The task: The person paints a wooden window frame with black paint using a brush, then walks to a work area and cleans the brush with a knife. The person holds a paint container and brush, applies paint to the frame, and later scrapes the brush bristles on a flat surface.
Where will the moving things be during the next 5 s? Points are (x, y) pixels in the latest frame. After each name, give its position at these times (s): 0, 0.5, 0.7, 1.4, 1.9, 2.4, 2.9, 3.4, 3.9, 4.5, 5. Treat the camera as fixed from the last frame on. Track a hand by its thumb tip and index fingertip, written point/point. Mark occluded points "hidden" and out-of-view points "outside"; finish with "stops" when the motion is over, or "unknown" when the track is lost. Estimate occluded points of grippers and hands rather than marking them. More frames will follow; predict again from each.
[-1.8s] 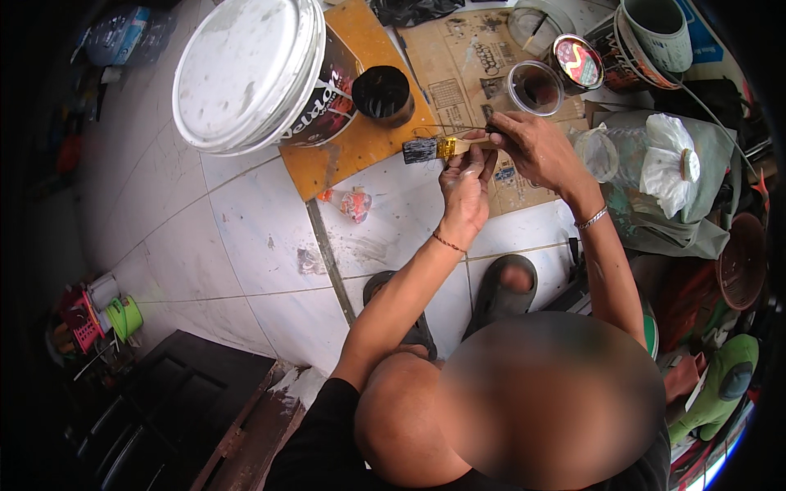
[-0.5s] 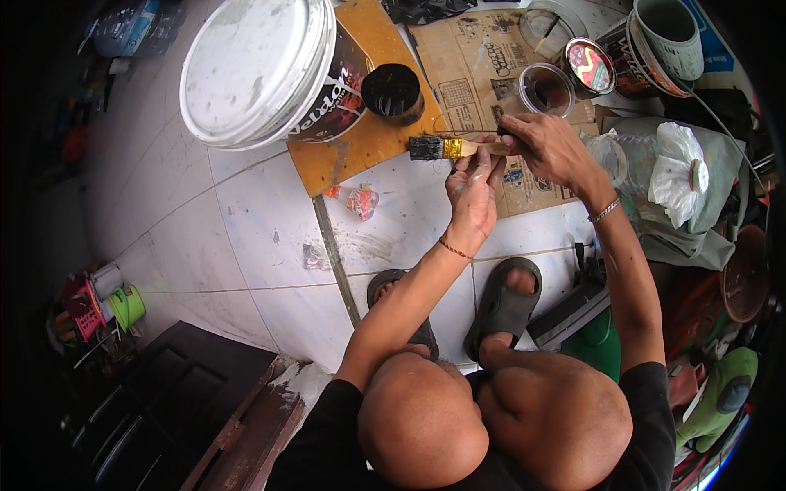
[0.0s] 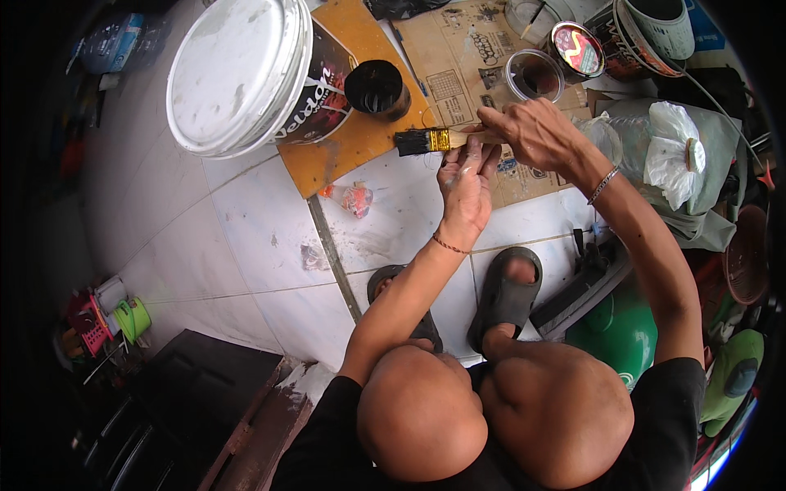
paintbrush with red-tipped wooden handle: (448, 140) (455, 175) (457, 177) (338, 228) (340, 195) (347, 200) (351, 216) (349, 212) (349, 210) (349, 211) (333, 232)
black-handled knife: (470, 124) (537, 119) (522, 141) (467, 183) (351, 180) (348, 187) (356, 199) (344, 197) stops
left hand: (473, 140)/(474, 125) (479, 185)/(484, 176) (476, 194)/(482, 188) (360, 232)/(361, 218) (356, 197)/(358, 186) (367, 207)/(365, 198) (368, 224)/(368, 217) (371, 229)/(367, 213) (376, 231)/(370, 216) (375, 234)/(370, 219) (349, 239)/(358, 231)
right hand: (504, 133)/(496, 118) (550, 138)/(555, 134) (531, 163)/(532, 163) (467, 204)/(473, 197) (379, 198)/(363, 178) (371, 203)/(355, 179) (378, 234)/(367, 199) (361, 224)/(357, 197) (365, 228)/(355, 194) (360, 226)/(357, 202) (367, 216)/(362, 197)

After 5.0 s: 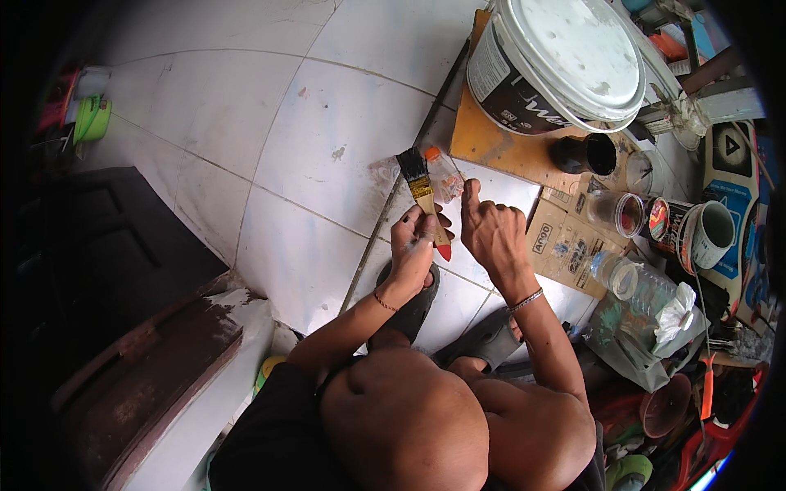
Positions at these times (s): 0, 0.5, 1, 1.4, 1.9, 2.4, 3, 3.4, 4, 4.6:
paintbrush with red-tipped wooden handle: (422, 195) (427, 195) (432, 182) (434, 184) (434, 186) (422, 194) (442, 199) (420, 185) (433, 176) (438, 179)
black-handled knife: (461, 176) (489, 192) (469, 177) (467, 179) (460, 178) (457, 171) (568, 223) (495, 218) (461, 186) (454, 183)
left hand: (437, 213)/(442, 211) (434, 215)/(442, 210) (438, 202)/(444, 199) (438, 205)/(445, 202) (437, 207)/(445, 203) (429, 212)/(436, 211) (428, 227)/(429, 204) (418, 211)/(414, 199) (444, 197)/(436, 187) (450, 204)/(436, 189)
right hand: (470, 208)/(478, 191) (487, 217)/(496, 207) (473, 206)/(483, 194) (470, 204)/(481, 192) (462, 209)/(472, 190) (462, 201)/(473, 181) (561, 244)/(565, 234) (490, 242)/(501, 235) (455, 225)/(473, 196) (455, 226)/(472, 186)

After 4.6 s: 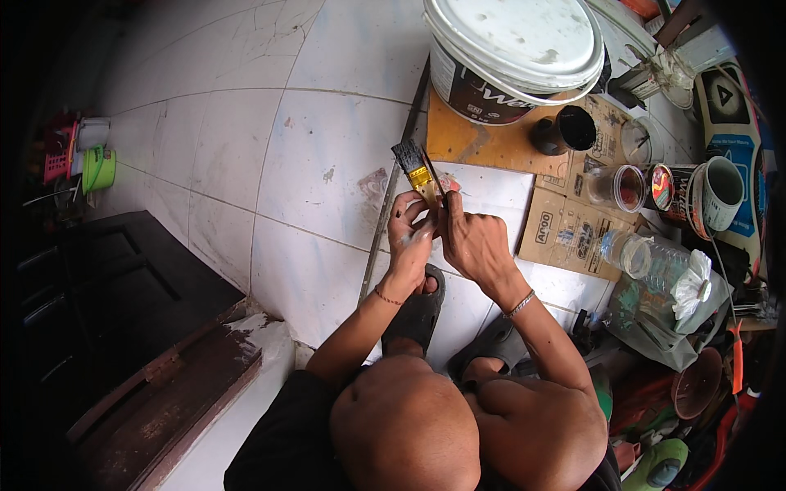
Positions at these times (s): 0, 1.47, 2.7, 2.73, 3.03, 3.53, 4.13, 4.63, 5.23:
paintbrush with red-tipped wooden handle: (424, 185) (410, 194) (426, 183) (425, 183) (424, 179) (432, 171) (415, 161) (522, 79) (500, 82)
black-handled knife: (440, 187) (455, 183) (437, 188) (435, 189) (429, 170) (466, 142) (505, 180) (631, 146) (576, 124)
left hand: (439, 208)/(425, 195) (428, 214)/(417, 203) (443, 207)/(429, 194) (445, 210)/(429, 195) (445, 211)/(428, 192) (447, 192)/(440, 180) (424, 187)/(421, 169) (528, 108)/(518, 96) (515, 118)/(498, 101)
right hand: (448, 229)/(458, 187) (457, 212)/(466, 194) (448, 226)/(452, 198) (446, 227)/(447, 200) (438, 221)/(435, 210) (483, 156)/(491, 149) (517, 218)/(521, 199) (623, 183)/(625, 166) (571, 159)/(576, 141)

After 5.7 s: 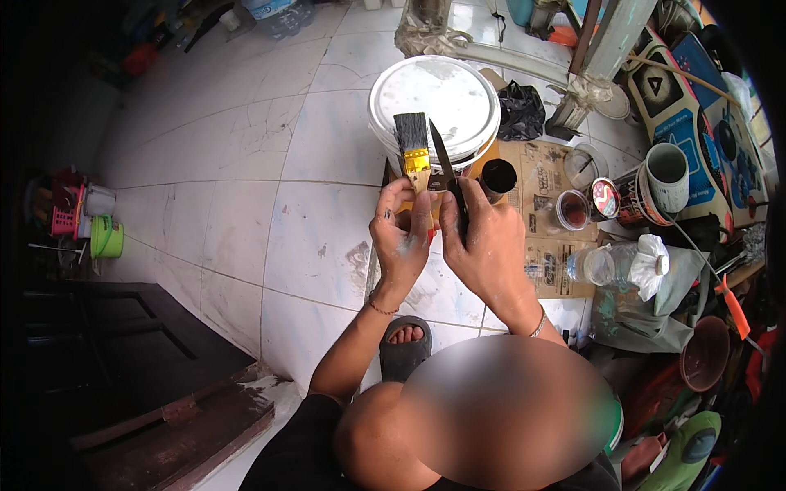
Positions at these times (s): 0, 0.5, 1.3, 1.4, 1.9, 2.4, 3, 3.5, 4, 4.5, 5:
paintbrush with red-tipped wooden handle: (418, 172) (417, 176) (417, 178) (419, 176) (394, 186) (416, 171) (416, 179) (408, 177) (399, 176) (397, 174) (379, 177)
black-handled knife: (450, 176) (443, 178) (438, 180) (440, 181) (474, 208) (443, 183) (436, 190) (432, 187) (423, 187) stops
left hand: (425, 192)/(418, 181) (426, 197)/(415, 184) (428, 197)/(417, 183) (430, 198)/(419, 184) (409, 208)/(404, 193) (429, 192)/(418, 180) (426, 200)/(417, 188) (420, 200)/(413, 185) (408, 194)/(404, 184) (401, 194)/(400, 182) (384, 198)/(383, 182)
right hand: (449, 201)/(458, 193) (438, 203)/(449, 190) (438, 219)/(454, 202) (440, 223)/(456, 206) (470, 241)/(478, 214) (443, 220)/(454, 192) (441, 233)/(451, 201) (432, 228)/(446, 188) (424, 228)/(437, 188) (418, 226)/(432, 189) (418, 217)/(427, 193)

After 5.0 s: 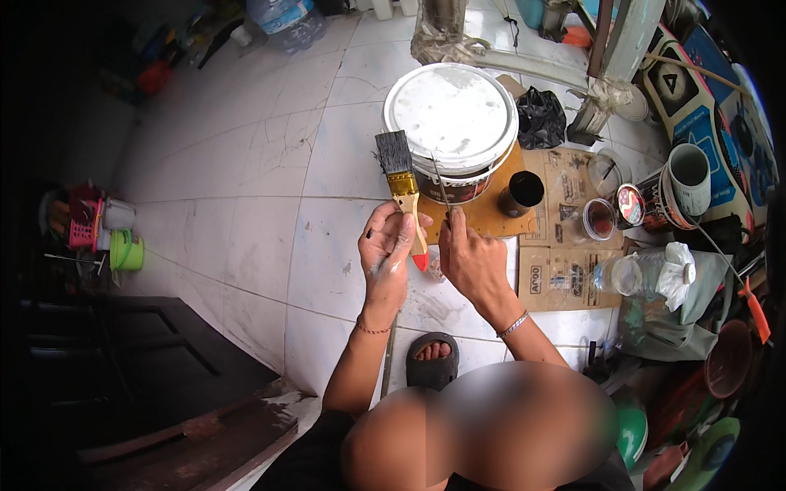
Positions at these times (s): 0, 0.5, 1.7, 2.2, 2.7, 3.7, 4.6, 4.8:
paintbrush with red-tipped wooden handle: (404, 194) (426, 186) (426, 188) (404, 220) (461, 240) (432, 230) (420, 190) (416, 195)
black-handled knife: (446, 203) (455, 198) (448, 195) (601, 192) (539, 196) (504, 185) (449, 205) (446, 205)
left hand: (410, 217)/(409, 199) (432, 206)/(429, 193) (434, 208)/(428, 196) (413, 246)/(413, 230) (465, 270)/(458, 252) (434, 258)/(430, 244) (429, 213)/(420, 207) (425, 217)/(418, 211)
right hand: (445, 233)/(454, 209) (447, 225)/(459, 205) (449, 233)/(463, 227) (574, 217)/(569, 203) (491, 231)/(513, 214) (465, 218)/(484, 196) (442, 229)/(455, 220) (441, 229)/(455, 222)

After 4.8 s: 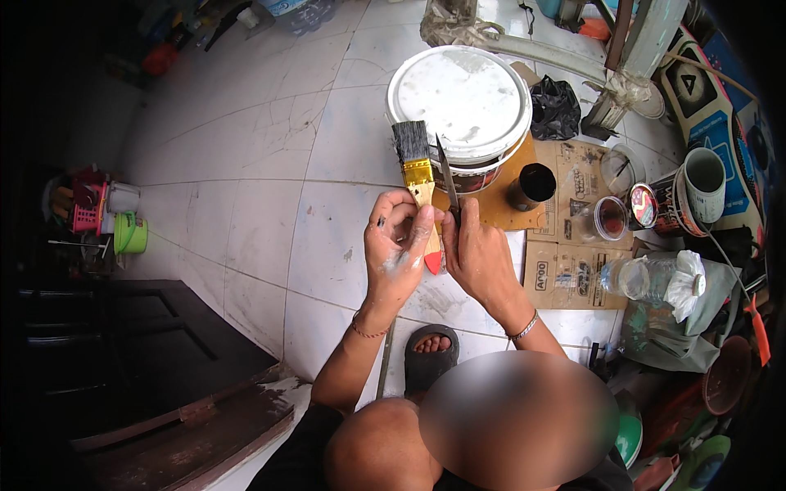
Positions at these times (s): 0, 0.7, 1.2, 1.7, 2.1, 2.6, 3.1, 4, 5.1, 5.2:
paintbrush with red-tipped wooden handle: (420, 184) (430, 179) (425, 179) (417, 173) (418, 184) (430, 182) (431, 178) (427, 181) (410, 176) (390, 182)
black-handled knife: (452, 195) (454, 180) (439, 172) (439, 174) (475, 183) (486, 193) (456, 192) (437, 177) (430, 178) (439, 182)
left hand: (428, 207)/(422, 200) (442, 206)/(435, 200) (436, 203)/(428, 199) (419, 194)/(418, 191) (429, 205)/(419, 200) (441, 204)/(432, 197) (442, 202)/(433, 196) (453, 222)/(429, 198) (402, 194)/(414, 186) (380, 206)/(396, 195)
right hand: (445, 220)/(460, 214) (433, 212)/(453, 189) (416, 213)/(440, 191) (424, 207)/(444, 202) (463, 227)/(480, 201) (489, 247)/(504, 207) (455, 242)/(471, 199) (435, 249)/(454, 199) (430, 224)/(442, 196) (433, 224)/(446, 199)

